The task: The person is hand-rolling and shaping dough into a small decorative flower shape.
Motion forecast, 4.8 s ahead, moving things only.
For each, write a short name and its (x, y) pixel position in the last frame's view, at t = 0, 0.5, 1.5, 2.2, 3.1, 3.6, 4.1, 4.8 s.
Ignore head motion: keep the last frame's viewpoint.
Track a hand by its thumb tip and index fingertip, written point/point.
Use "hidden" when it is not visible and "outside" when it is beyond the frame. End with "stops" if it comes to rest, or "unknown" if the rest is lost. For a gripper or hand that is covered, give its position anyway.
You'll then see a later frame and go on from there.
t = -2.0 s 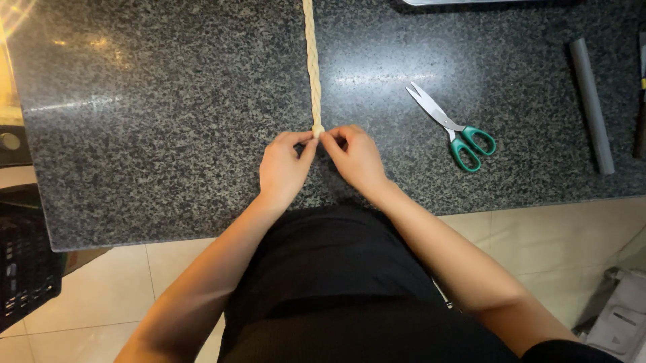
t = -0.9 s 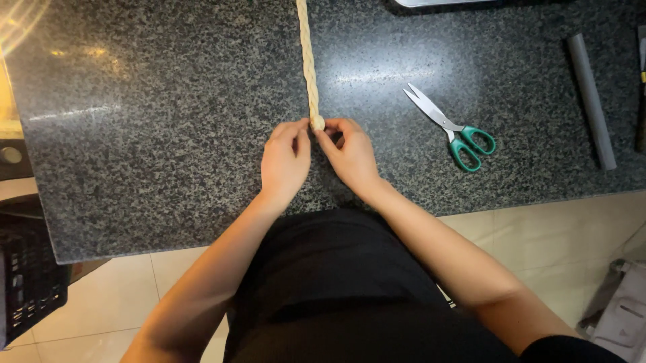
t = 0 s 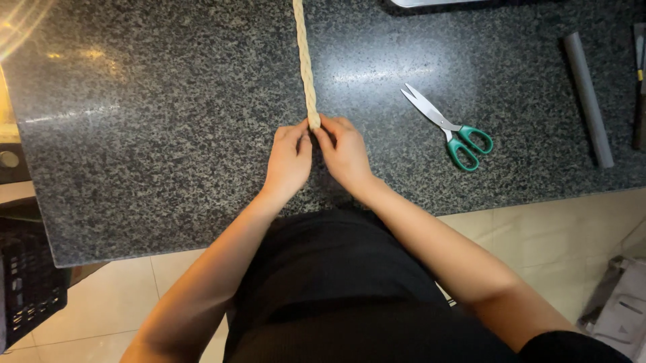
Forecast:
braided dough piece: (307, 66) (304, 54) (300, 53) (300, 58) (302, 67) (302, 63) (301, 59) (301, 57)
left hand: (306, 136)/(309, 117) (307, 114)/(302, 107) (305, 108)/(305, 99) (305, 115)/(306, 107) (306, 120)/(307, 116) (303, 104)/(301, 113) (307, 108)/(301, 93) (302, 99)/(300, 90)
right hand: (317, 130)/(318, 116) (314, 114)/(316, 111) (313, 118)/(312, 96) (313, 121)/(315, 102) (315, 128)/(314, 111) (314, 111)/(316, 107) (315, 90)/(321, 102) (312, 106)/(315, 86)

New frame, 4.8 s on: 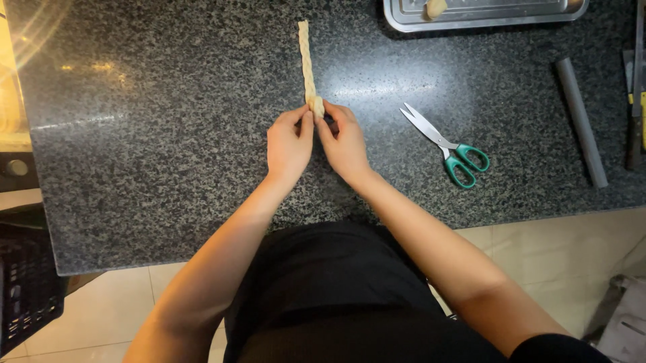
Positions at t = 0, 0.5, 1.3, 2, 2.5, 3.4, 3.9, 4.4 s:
left hand: (309, 113)/(307, 104) (304, 94)/(299, 89) (303, 91)/(303, 93) (311, 97)/(308, 95) (302, 95)/(301, 95) (232, 120)/(231, 118) (209, 129)/(212, 126) (53, 171)/(10, 187)

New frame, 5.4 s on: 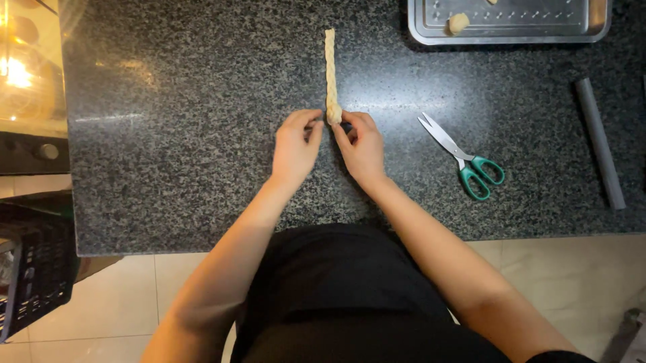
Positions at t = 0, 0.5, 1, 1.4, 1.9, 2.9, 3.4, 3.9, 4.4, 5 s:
braided dough piece: (332, 81) (330, 78) (330, 78) (330, 76) (330, 75) (324, 77) (319, 73) (322, 80) (323, 82) (325, 77)
left hand: (322, 125)/(318, 110) (331, 119)/(329, 109) (326, 114)/(324, 104) (329, 116)/(330, 113) (330, 116)/(327, 108) (325, 105)/(313, 88) (321, 100)/(318, 89) (319, 101)/(320, 99) (320, 100)/(316, 85) (317, 75)/(317, 78)
right hand: (335, 126)/(340, 113) (338, 123)/(338, 112) (336, 124)/(345, 107) (337, 122)/(339, 102) (337, 121)/(340, 104) (338, 94)/(335, 98) (327, 106)/(327, 89) (331, 105)/(328, 99) (336, 88)/(333, 97) (326, 95)/(329, 76)

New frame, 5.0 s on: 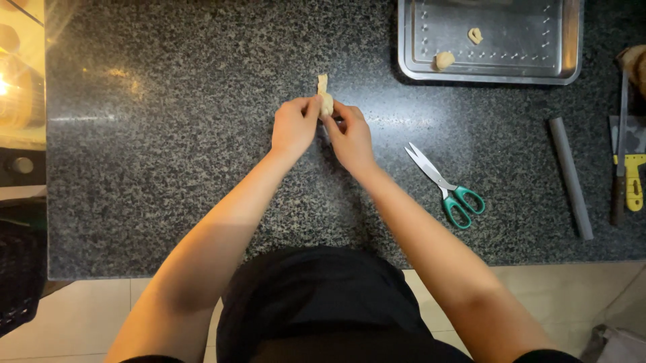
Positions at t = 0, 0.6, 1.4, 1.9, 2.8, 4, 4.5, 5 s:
braided dough piece: (325, 100) (319, 83) (351, 122) (358, 171) (345, 189) (345, 202) (349, 195) (349, 201)
left hand: (318, 97)/(318, 100) (310, 93)/(307, 79) (323, 125)/(320, 108) (336, 174)/(342, 159) (325, 175)/(340, 179) (345, 202)/(339, 168) (348, 200)/(339, 163) (349, 206)/(337, 162)
right hand: (325, 117)/(329, 99) (326, 71)/(328, 71) (369, 108)/(352, 108) (378, 152)/(353, 154) (366, 161)/(345, 163) (327, 226)/(361, 151) (331, 234)/(355, 154) (336, 222)/(340, 185)

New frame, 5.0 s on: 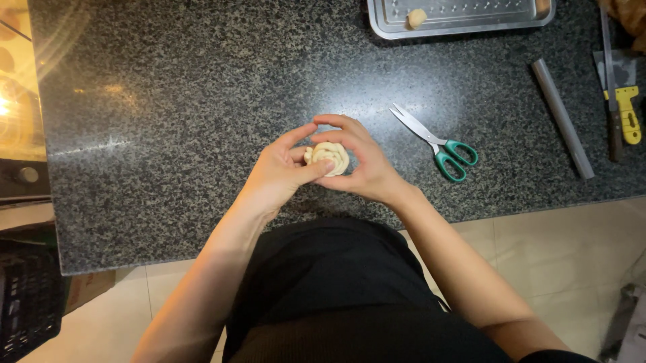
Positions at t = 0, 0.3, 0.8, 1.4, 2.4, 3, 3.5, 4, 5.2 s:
braided dough piece: (329, 159) (332, 162) (337, 155) (320, 159) (318, 154) (320, 160) (321, 161) (319, 160) (307, 155)
left hand: (329, 163)/(314, 127) (333, 166)/(321, 130) (327, 159)/(316, 131) (313, 160)/(305, 119) (306, 151)/(321, 138) (309, 148)/(323, 145) (316, 157)/(306, 136) (298, 133)/(317, 141) (287, 134)/(307, 138)
right hand: (319, 181)/(316, 142) (313, 189)/(313, 125) (319, 174)/(321, 140) (315, 190)/(315, 141) (315, 186)/(318, 131) (313, 192)/(318, 119) (308, 196)/(317, 118) (306, 202)/(333, 106) (307, 177)/(325, 147)

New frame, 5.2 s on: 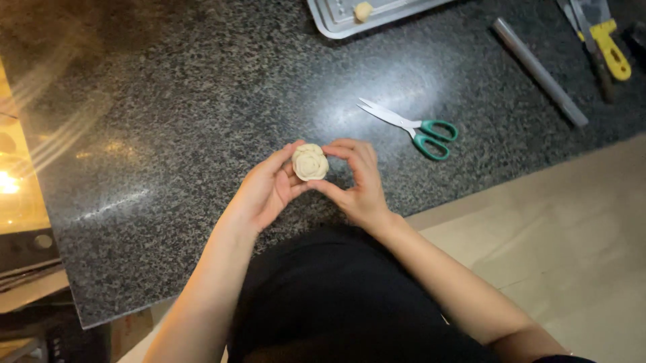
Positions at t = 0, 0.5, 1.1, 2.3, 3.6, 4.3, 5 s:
braided dough piece: (310, 162) (368, 186) (556, 167) (498, 102) outside outside outside
left hand: (286, 146)/(307, 145) (333, 163)/(358, 168) (504, 150)/(506, 148) (479, 105)/(473, 99) (495, 2)/outside outside (385, 18)/(370, 13)
right hand: (313, 184)/(325, 150) (361, 216)/(385, 176) (548, 165)/(530, 165) (503, 114)/(497, 112) (503, 78)/(506, 57) (506, 76)/(508, 57) (510, 78)/(514, 59)

